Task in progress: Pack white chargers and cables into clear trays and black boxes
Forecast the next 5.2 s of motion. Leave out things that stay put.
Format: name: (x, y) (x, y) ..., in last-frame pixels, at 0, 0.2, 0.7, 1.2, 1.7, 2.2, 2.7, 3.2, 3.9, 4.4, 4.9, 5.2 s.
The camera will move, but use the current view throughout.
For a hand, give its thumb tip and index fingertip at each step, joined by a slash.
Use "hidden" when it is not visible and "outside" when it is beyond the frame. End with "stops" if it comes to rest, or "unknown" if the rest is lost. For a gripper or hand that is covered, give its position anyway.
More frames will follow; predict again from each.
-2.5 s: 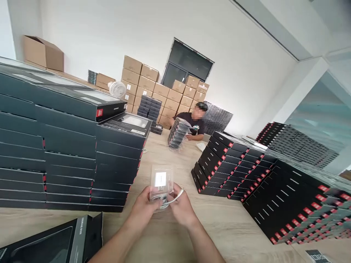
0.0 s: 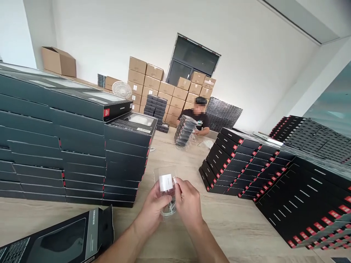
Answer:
clear tray with white charger: (167, 191) (166, 190) (166, 194) (166, 196) (165, 193) (165, 196) (166, 192) (176, 182) (184, 193) (184, 185) (191, 176) (186, 182)
coiled white cable: (168, 207) (168, 206) (168, 211) (168, 212) (167, 207) (167, 210) (167, 206) (175, 193) (180, 206) (178, 191) (182, 178) (178, 190)
black windowed product box: (59, 240) (59, 240) (59, 240) (59, 240) (59, 240) (59, 240) (59, 240) (59, 240) (59, 240) (102, 250) (164, 234) (162, 225)
left hand: (175, 196)/(174, 180) (174, 197)/(173, 180) (172, 200)/(173, 184) (172, 199)/(172, 186) (169, 198)/(169, 185) (169, 199)/(169, 186) (171, 196)/(171, 181) (176, 192)/(171, 178) (152, 226)/(153, 201) outside/(117, 218) (171, 230)/(165, 189) (172, 214)/(164, 178)
right hand: (178, 184)/(172, 178) (179, 184)/(172, 178) (176, 188)/(170, 183) (176, 192)/(169, 182) (174, 192)/(171, 180) (173, 193)/(170, 182) (176, 191)/(175, 177) (177, 196)/(176, 185) (195, 184)/(193, 174) (197, 184)/(198, 177) (206, 180)/(206, 175) (202, 182)/(204, 171)

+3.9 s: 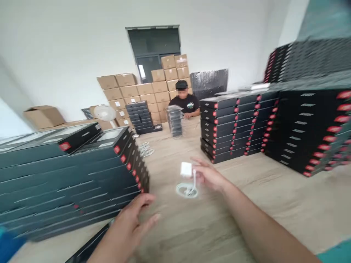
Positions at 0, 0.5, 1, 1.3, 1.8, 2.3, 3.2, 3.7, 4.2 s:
clear tray with white charger: (187, 179) (186, 172) (183, 162) (180, 169) (185, 159) (188, 164) (178, 189) (177, 192) (178, 193)
coiled white cable: (187, 191) (183, 179) (175, 168) (174, 180) (182, 171) (189, 177) (185, 188) stops
black windowed product box: (94, 245) (126, 252) (171, 221) (166, 215) (179, 190) (176, 183) (171, 190) stops
left hand: (158, 218)/(156, 198) outside/(135, 223) (180, 214)/(166, 183) (178, 201)/(161, 175) (186, 184)/(174, 160) (192, 189)/(169, 160) (166, 178)/(168, 174) (166, 181)/(172, 179) (170, 186)/(173, 183)
right hand: (192, 167)/(191, 159) (196, 165)/(197, 159) (196, 160)/(199, 155) (192, 163)/(196, 152) (200, 156)/(194, 150) (198, 161)/(195, 157) (189, 171)/(188, 167) (188, 177)/(185, 176) (191, 182)/(185, 178)

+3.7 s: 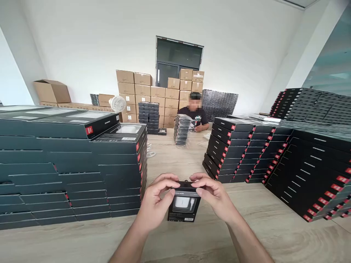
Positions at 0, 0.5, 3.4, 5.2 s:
black windowed product box: (184, 203) (183, 203) (118, 122) (118, 122)
black windowed product box: (230, 121) (230, 121) (210, 155) (181, 222)
left hand: (173, 189)/(180, 189) (175, 196)/(179, 192) unknown
right hand: (197, 190)/(193, 188) (199, 196)/(193, 190) (210, 175)/(198, 163) (180, 215)/(172, 197)

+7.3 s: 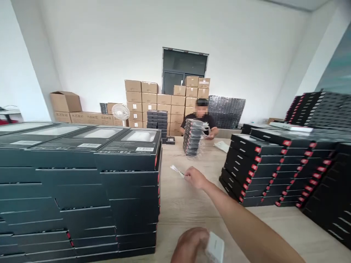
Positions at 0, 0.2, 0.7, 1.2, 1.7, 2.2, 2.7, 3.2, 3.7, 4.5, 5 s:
clear tray with white charger: (213, 251) outside stops
coiled white cable: (178, 172) (201, 188) (202, 220) (201, 216) (198, 215) (200, 220) (199, 223) (198, 223) (194, 229) (199, 229) (203, 247)
left hand: (214, 262)/(209, 236) (195, 223)/(195, 215) (210, 228)/(207, 233) (198, 222)/(198, 240) (196, 217)/(193, 237) (198, 219)/(201, 228) (202, 224)/(205, 233) (204, 223)/(204, 228) (196, 232)/(194, 240) (200, 224)/(199, 233) (205, 232)/(207, 241)
right hand: (183, 177)/(183, 180) (203, 190)/(196, 197) (210, 214)/(203, 210) (212, 207)/(209, 209) (211, 208)/(207, 208) (206, 209)/(206, 220) (200, 215)/(201, 224) (206, 211)/(200, 210) (199, 222)/(192, 221) (211, 235)/(213, 255) (205, 231)/(195, 230)

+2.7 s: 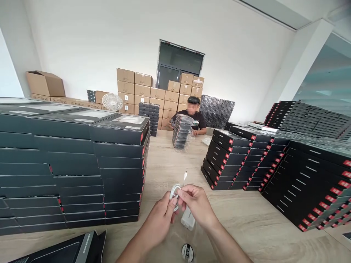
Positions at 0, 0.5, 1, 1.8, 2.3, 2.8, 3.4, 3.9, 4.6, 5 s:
clear tray with white charger: (188, 230) (188, 230) (188, 230) (188, 230) (188, 230) (188, 230) (188, 230) (188, 230) (192, 235) (182, 202)
coiled white cable: (175, 196) (174, 195) (170, 200) (175, 200) (175, 210) (167, 194) (168, 196) (172, 196) (206, 193) (202, 183)
left hand: (177, 196)/(179, 204) (179, 194)/(179, 200) (172, 203)/(170, 208) (176, 196)/(174, 203) (179, 201)/(180, 208) (169, 187)/(171, 189) (172, 188)/(174, 186) (177, 194)/(179, 197) (182, 232)/(176, 229) (175, 209)/(175, 205)
right hand: (177, 189)/(177, 197) (181, 186)/(178, 187) (175, 194)/(170, 195) (184, 205)/(183, 219) (178, 199)/(170, 198) (174, 195)/(172, 196) (173, 198)/(172, 194) (176, 201)/(177, 190) (209, 169)/(205, 184) (205, 175)/(203, 175)

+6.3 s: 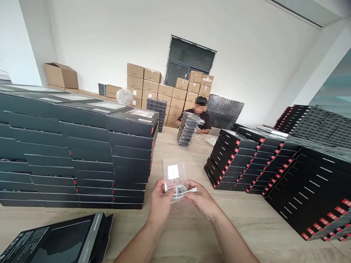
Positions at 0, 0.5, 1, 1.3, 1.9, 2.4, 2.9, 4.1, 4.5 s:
clear tray with white charger: (175, 180) (172, 178) (170, 178) (170, 178) (171, 184) (175, 191) (176, 194) (185, 207) (185, 207)
coiled white cable: (180, 191) (176, 189) (176, 189) (176, 189) (177, 195) (179, 202) (180, 205) (186, 185) (186, 185)
left hand: (178, 187)/(173, 184) (174, 194)/(174, 182) (176, 194)/(175, 182) (178, 192)/(175, 181) (175, 182)/(173, 176) (181, 189)/(178, 178) (180, 194)/(180, 183) (184, 186)/(184, 189) (183, 185)/(183, 187)
right hand: (182, 192)/(180, 183) (184, 186)/(183, 183) (188, 181)/(185, 182) (185, 184)/(184, 177) (185, 182)/(183, 179) (184, 183)/(180, 180) (185, 184)/(178, 181) (199, 175)/(198, 169) (194, 181)/(189, 191)

